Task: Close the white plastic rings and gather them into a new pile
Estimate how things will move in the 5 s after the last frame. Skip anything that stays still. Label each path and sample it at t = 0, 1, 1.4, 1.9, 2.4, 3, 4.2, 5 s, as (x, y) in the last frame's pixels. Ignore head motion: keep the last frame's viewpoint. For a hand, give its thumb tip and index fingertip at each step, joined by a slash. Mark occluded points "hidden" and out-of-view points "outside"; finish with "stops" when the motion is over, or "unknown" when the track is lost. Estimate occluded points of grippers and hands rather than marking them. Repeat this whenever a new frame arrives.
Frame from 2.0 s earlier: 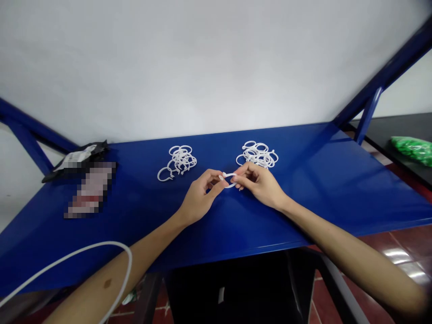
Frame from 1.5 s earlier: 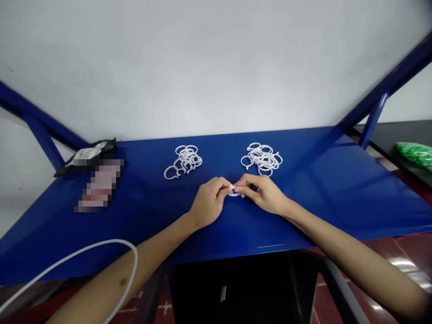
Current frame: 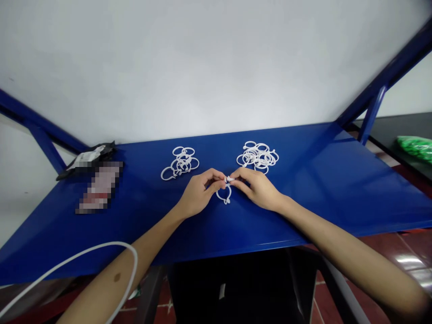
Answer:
white plastic ring: (227, 181) (231, 184) (249, 161) hidden hidden hidden hidden hidden
white plastic ring: (224, 192) (223, 190) (207, 169) (220, 177) (225, 186) (227, 188) hidden hidden
left hand: (224, 181)/(225, 181) (221, 182)/(223, 184) (202, 166)/(202, 166) (216, 172)/(215, 175) (222, 179)/(227, 181) (224, 184)/(227, 189) (220, 179)/(221, 182) (221, 184)/(222, 177)
right hand: (231, 182)/(228, 182) (232, 181)/(232, 183) (246, 164)/(245, 165) (240, 176)/(233, 167) (233, 187)/(228, 186) (232, 188)/(233, 191) (232, 184)/(225, 173) (233, 178)/(233, 179)

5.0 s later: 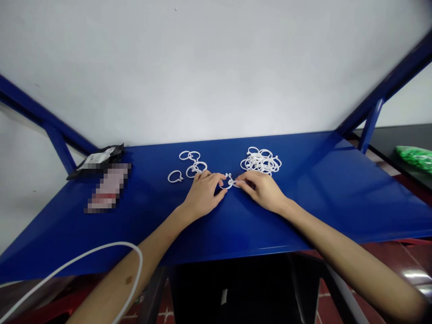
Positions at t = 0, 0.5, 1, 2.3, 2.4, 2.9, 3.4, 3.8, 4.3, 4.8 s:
white plastic ring: (234, 182) (237, 186) (230, 184) (264, 164) (271, 160) hidden hidden hidden hidden hidden
white plastic ring: (225, 182) (219, 187) hidden (217, 183) (217, 183) (228, 182) (233, 190) (232, 194) stops
left hand: (225, 188)/(226, 181) (232, 190)/(228, 188) (226, 181)/(227, 179) (223, 185)/(215, 183) (220, 185)/(215, 185) (226, 187)/(227, 190) (231, 188)/(231, 190) (229, 190)/(231, 194) (228, 191)/(228, 198) (227, 191)/(228, 202)
right hand: (238, 183)/(237, 184) (239, 181)/(238, 181) (235, 187)/(233, 184) (258, 162)/(259, 162) (264, 159)/(265, 157) (239, 187)/(235, 180) (238, 190)/(236, 189) (236, 193)/(236, 193) (236, 195)/(236, 197) (236, 196)/(239, 201)

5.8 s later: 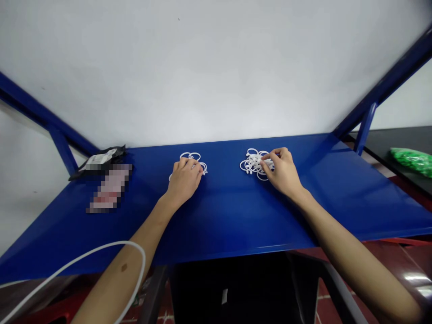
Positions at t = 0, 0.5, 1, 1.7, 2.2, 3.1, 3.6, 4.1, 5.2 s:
white plastic ring: (202, 167) (234, 185) (233, 189) (234, 193) (258, 164) hidden hidden hidden hidden
white plastic ring: hidden (202, 167) (202, 167) (202, 167) (202, 168) (239, 187) (235, 189) (235, 191) (264, 161)
white plastic ring: (193, 173) (193, 173) (193, 173) (193, 173) (206, 175) (228, 178) (224, 178) stops
left hand: (202, 171)/(203, 173) (230, 187)/(232, 188) (229, 187)/(232, 188) (230, 192)/(229, 201) (213, 174)/(209, 167) (234, 192)/(236, 191) (230, 187)/(230, 186) (232, 190)/(233, 192) (230, 186)/(226, 181)
right hand: (262, 161)/(262, 159) (239, 188)/(233, 185) (237, 189)/(237, 190) (236, 196)/(235, 198) (253, 166)/(253, 166) (240, 182)/(238, 179) (237, 188)/(237, 189) (237, 193)/(235, 193) (260, 161)/(260, 161)

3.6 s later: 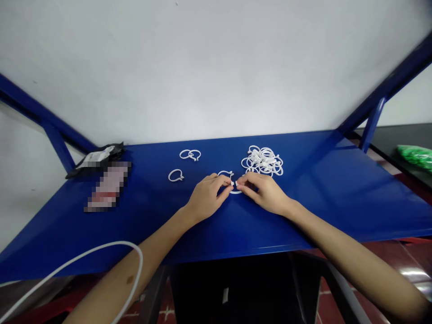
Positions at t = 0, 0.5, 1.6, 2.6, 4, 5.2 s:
white plastic ring: (236, 188) (236, 190) (266, 159) hidden hidden hidden
white plastic ring: (225, 176) (225, 176) (225, 176) (234, 189) (269, 157) hidden
white plastic ring: (194, 155) (194, 155) (194, 155) (194, 155) (194, 155) (234, 189)
left hand: (230, 185)/(231, 185) (232, 189)/(234, 191) (231, 184)/(226, 179) (231, 186)/(232, 189) (198, 166)/(200, 154) (231, 184)/(231, 183)
right hand: (238, 187)/(238, 187) (237, 192)/(236, 192) (261, 159)/(261, 159) (238, 188)/(237, 189) (264, 155)/(264, 154) (236, 186)/(236, 187)

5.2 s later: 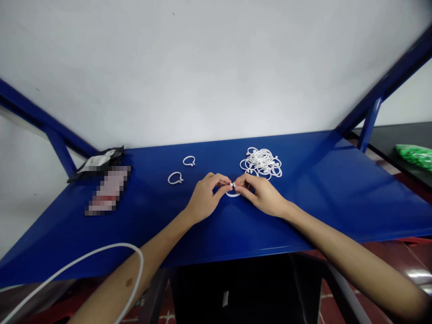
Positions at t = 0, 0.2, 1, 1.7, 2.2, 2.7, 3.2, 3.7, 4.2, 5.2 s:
white plastic ring: (233, 191) (233, 191) (240, 172) hidden hidden hidden hidden hidden hidden hidden
white plastic ring: (189, 161) (189, 161) (189, 161) (229, 188) (234, 190) (236, 193) (266, 161) hidden hidden hidden
white plastic ring: (175, 178) (175, 178) (175, 178) (175, 178) (175, 178) (175, 178) (193, 180) (211, 182) (231, 188) (234, 195)
left hand: (230, 185)/(230, 185) (230, 186)/(231, 190) (216, 172)/(216, 166) (228, 187)/(229, 190) (231, 188)/(232, 191) (228, 195)/(231, 198) (194, 168)/(183, 167) (210, 186)/(219, 179) (226, 186)/(227, 185) (230, 193)/(230, 201)
right hand: (235, 188)/(236, 189) (235, 190)/(235, 191) (242, 177)/(241, 177) (242, 183)/(235, 178) (236, 190)/(235, 191) (235, 197)/(236, 200) (260, 159)/(259, 158) (251, 169)/(249, 165) (235, 193)/(232, 190) (234, 198)/(235, 201)

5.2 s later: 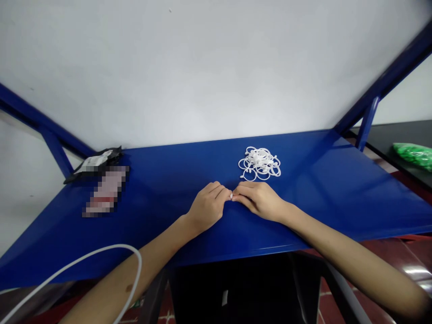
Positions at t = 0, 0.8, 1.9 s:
white plastic ring: (232, 195) (259, 168) hidden
left hand: (229, 193)/(229, 201) (223, 188)/(222, 176) (223, 189)/(222, 177)
right hand: (233, 198)/(234, 201) (249, 171)/(246, 169) (236, 196)/(234, 191)

